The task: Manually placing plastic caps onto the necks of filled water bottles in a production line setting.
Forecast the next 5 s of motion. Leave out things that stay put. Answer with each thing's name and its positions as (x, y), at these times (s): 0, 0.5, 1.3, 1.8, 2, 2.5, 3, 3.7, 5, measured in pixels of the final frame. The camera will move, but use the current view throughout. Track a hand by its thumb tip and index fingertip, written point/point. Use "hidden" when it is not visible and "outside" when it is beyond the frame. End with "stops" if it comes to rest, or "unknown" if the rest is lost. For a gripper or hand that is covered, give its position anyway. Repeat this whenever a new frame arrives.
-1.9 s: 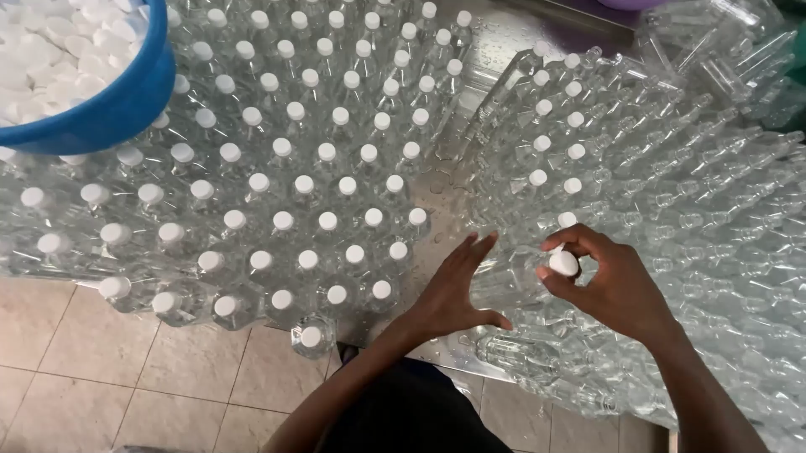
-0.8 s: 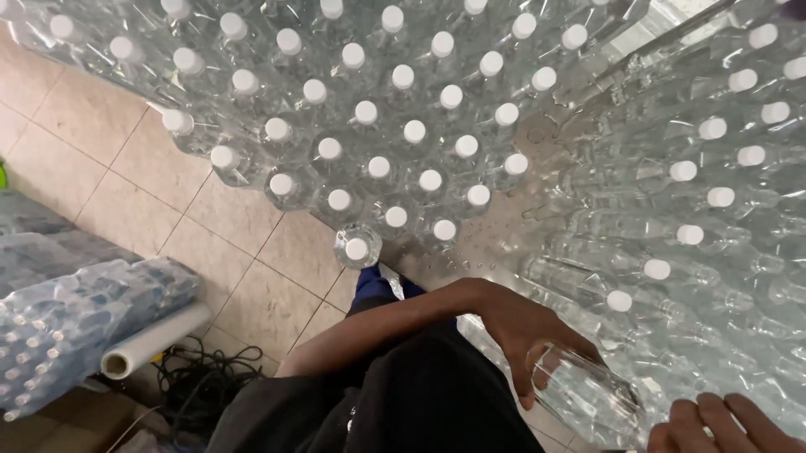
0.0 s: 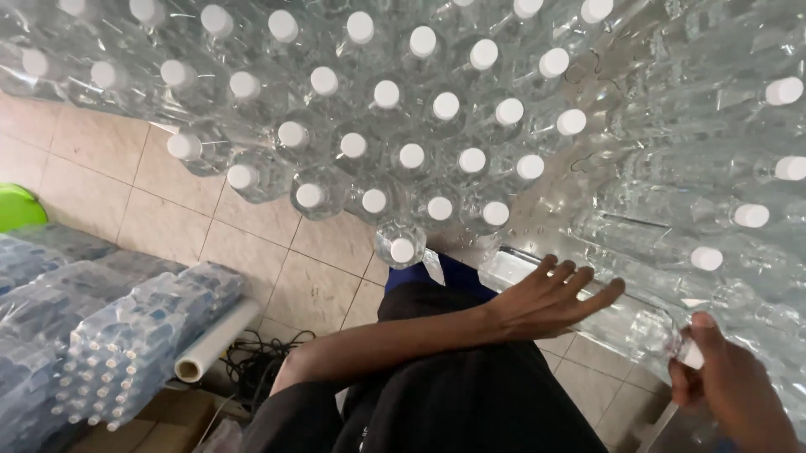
clear water bottle with white cap: (589, 306) (471, 264) (449, 249) stops
clear water bottle with white cap: (640, 247) (640, 247) (640, 247) (632, 227) (614, 248) (613, 223) (624, 232) (637, 292) (597, 121)
left hand: (575, 296)/(618, 285) (479, 291)/(459, 229) (442, 252)/(446, 242) (565, 263)/(566, 242) (600, 281)/(607, 212) (640, 248)/(612, 221) (664, 255)/(615, 214) (638, 349)/(649, 265) (599, 239)/(560, 182)
right hand: (701, 308)/(678, 388) (473, 283)/(498, 276) (628, 256)/(632, 263) (664, 245)/(689, 238) (632, 265)/(652, 257) outside (728, 160)/(702, 142) (754, 291)/(765, 247) (614, 89)/(622, 87)

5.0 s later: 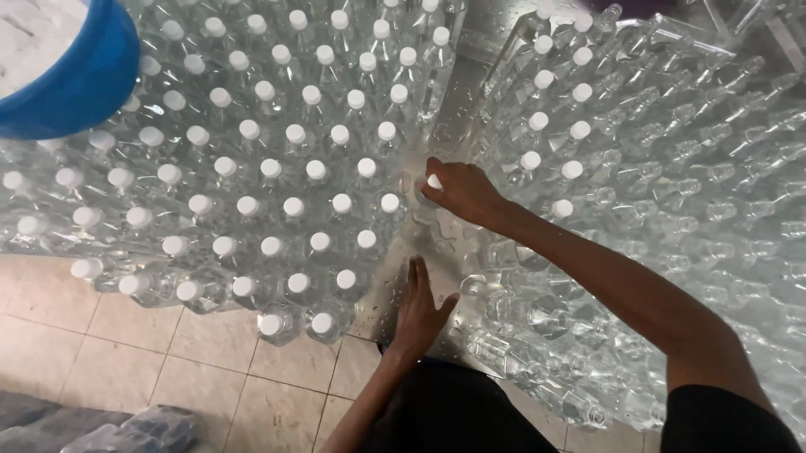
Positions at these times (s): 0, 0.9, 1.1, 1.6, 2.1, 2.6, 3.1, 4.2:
clear water bottle with white cap: (426, 205) (399, 189) stops
clear water bottle with white cap: (506, 180) (500, 189) (481, 216) (474, 235) (456, 258) (473, 279) (486, 339) (469, 214)
left hand: (459, 295)/(418, 255) (463, 282)/(451, 255) (470, 273)/(452, 232) (493, 253)/(483, 241) (478, 269)/(464, 262) (478, 316)/(471, 274) (449, 374)/(497, 327) (477, 257)/(433, 201)
right hand: (421, 182)/(432, 179) (511, 171)/(521, 159) (484, 202)/(500, 186) (524, 161)/(524, 141) (515, 191)/(508, 183) (515, 222)/(508, 218) (553, 334)/(555, 298) (483, 184)/(478, 173)

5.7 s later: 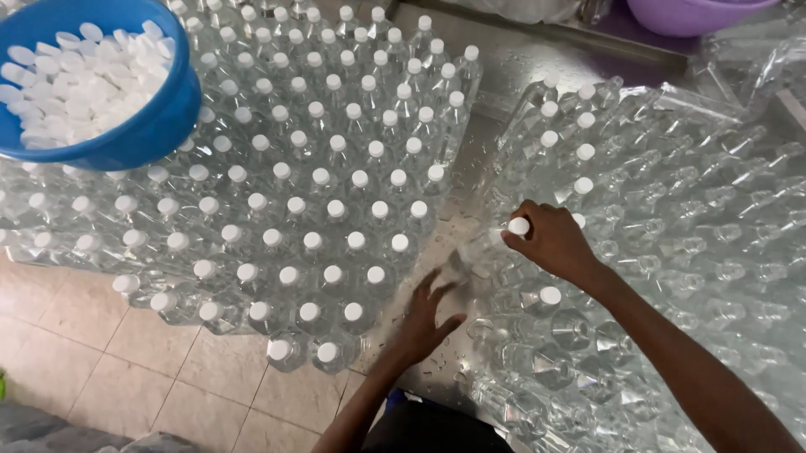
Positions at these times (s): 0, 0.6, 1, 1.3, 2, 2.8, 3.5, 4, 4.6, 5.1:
clear water bottle with white cap: (491, 249) (479, 308) (471, 317) (469, 333) (465, 412) (488, 241) (442, 159) stops
clear water bottle with white cap: (523, 166) (523, 166) (523, 166) (523, 166) (523, 166) (523, 166) (523, 166) (509, 180) (501, 259) (469, 293)
left hand: (466, 315)/(456, 283) (493, 321)/(489, 296) (486, 335)/(488, 289) (472, 357)/(490, 312) (431, 422)/(518, 414) (494, 298)/(464, 223) (387, 304)/(381, 276) (440, 321)/(446, 297) (512, 314)/(488, 216) (485, 304)/(476, 292)
right hand: (504, 234)/(516, 224) (519, 238)/(510, 224) (506, 256)/(514, 263) (527, 283)/(522, 258) (555, 438)/(562, 387) (495, 208)/(503, 208) (440, 146)/(444, 130) (512, 155)/(534, 139) (521, 212)/(535, 202) (526, 223)/(525, 214)

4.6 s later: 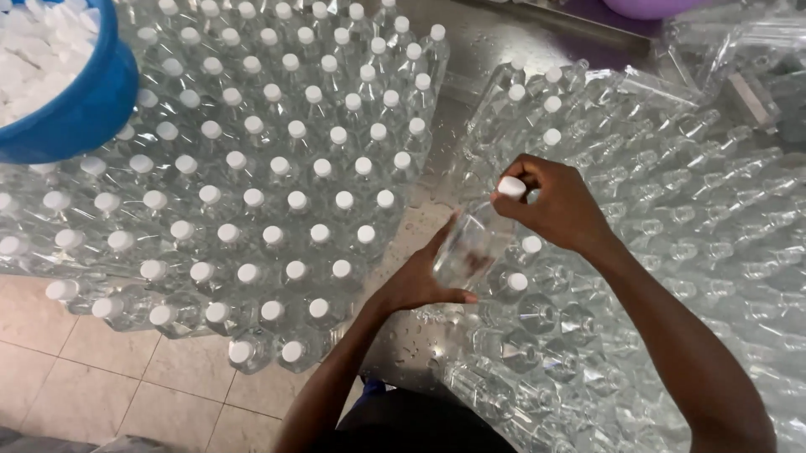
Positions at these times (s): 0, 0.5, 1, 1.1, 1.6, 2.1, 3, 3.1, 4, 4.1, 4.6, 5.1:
clear water bottle with white cap: (470, 249) (440, 282) (445, 310) (443, 320) (439, 350) (438, 399) (472, 250) (459, 228) (433, 97) stops
clear water bottle with white cap: (492, 126) (492, 126) (492, 126) (492, 126) (492, 126) (492, 126) (492, 126) (492, 126) (492, 126) (492, 126) (471, 174) (454, 264)
left hand: (482, 303)/(457, 204) (456, 292)/(448, 279) (454, 340)/(455, 300) (452, 348)/(458, 310) (432, 392)/(455, 324) (397, 430)/(462, 400) (458, 293)/(427, 220) (449, 288)/(420, 210) (408, 355)/(397, 310) (410, 357)/(399, 313) (444, 314)/(434, 270) (472, 283)/(468, 258)
right hand: (489, 200)/(503, 190) (495, 210)/(494, 200) (494, 247)/(486, 236) (493, 254)/(488, 250) (524, 323)/(498, 292) (510, 393)/(523, 357) (504, 215)/(502, 220) (475, 183)/(486, 187) (454, 51)/(467, 53) (496, 61)/(516, 66) (475, 149)/(489, 144) (489, 193)/(485, 186)

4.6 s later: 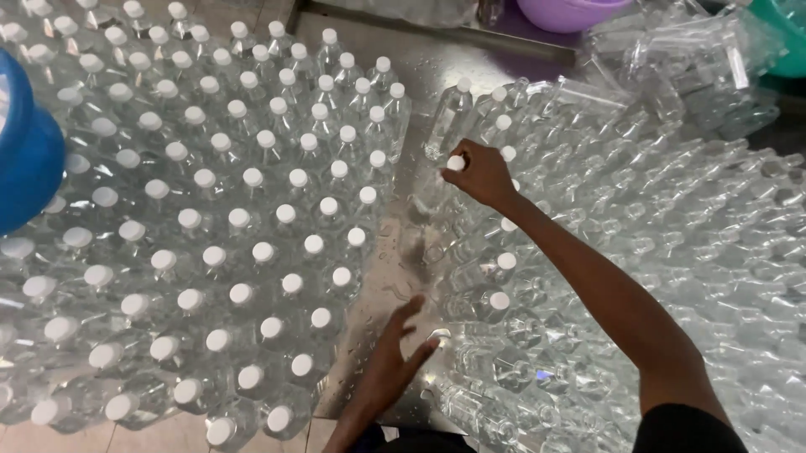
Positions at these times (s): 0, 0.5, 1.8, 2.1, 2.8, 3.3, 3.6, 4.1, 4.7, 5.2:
clear water bottle with white cap: (441, 195) (440, 290) (438, 380) (431, 425) (443, 355) (431, 208) (425, 128) (403, 92) (410, 99) (410, 99)
clear water bottle with white cap: (448, 120) (448, 120) (448, 120) (448, 120) (448, 120) (448, 120) (448, 120) (448, 120) (448, 120) (426, 182)
left hand: (439, 342)/(420, 298) (460, 305)/(450, 279) (447, 413)/(446, 363) outside/(457, 406) (443, 384)/(434, 322) (415, 362)/(381, 302) (367, 414)/(334, 379) (372, 404)/(349, 370) (379, 407)/(359, 373) (400, 382)/(397, 352)
right hand: (441, 171)/(453, 164) (465, 215)/(458, 208) (489, 311)/(507, 311) (513, 418)/(511, 377) (506, 297)/(495, 295) (423, 182)/(432, 170) (423, 101)/(432, 99) (397, 63)/(405, 58) (419, 52)/(436, 52) (434, 141)/(446, 132)

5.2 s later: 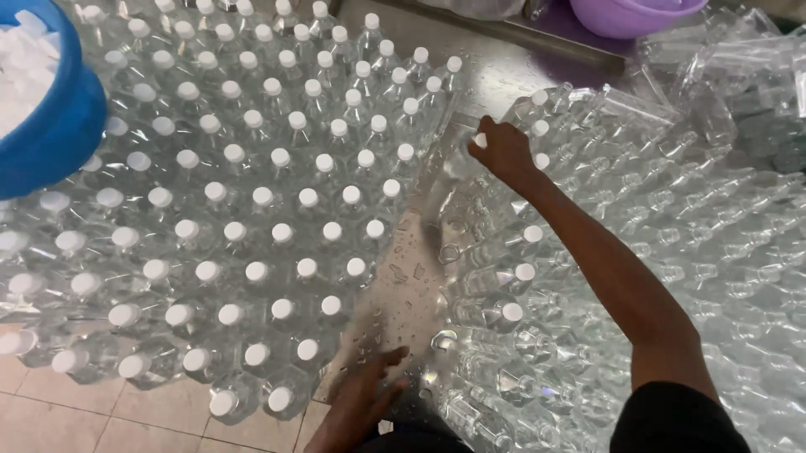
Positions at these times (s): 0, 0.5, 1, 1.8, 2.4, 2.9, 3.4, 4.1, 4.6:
clear water bottle with white cap: (455, 182) (462, 316) (439, 340) (440, 409) (461, 314) (445, 173) (422, 172) stops
left hand: (406, 381)/(405, 350) (472, 339)/(476, 284) (453, 339)/(447, 317) (434, 427)/(473, 383) (479, 342)/(459, 272) (395, 392)/(365, 342) (352, 431)/(340, 391) outside outside
right hand: (468, 142)/(481, 134) (479, 253)/(475, 246) (470, 267)/(457, 255) (528, 411)/(520, 365) (518, 257)/(511, 260) (448, 147)/(462, 147) (422, 135)/(427, 136) unknown

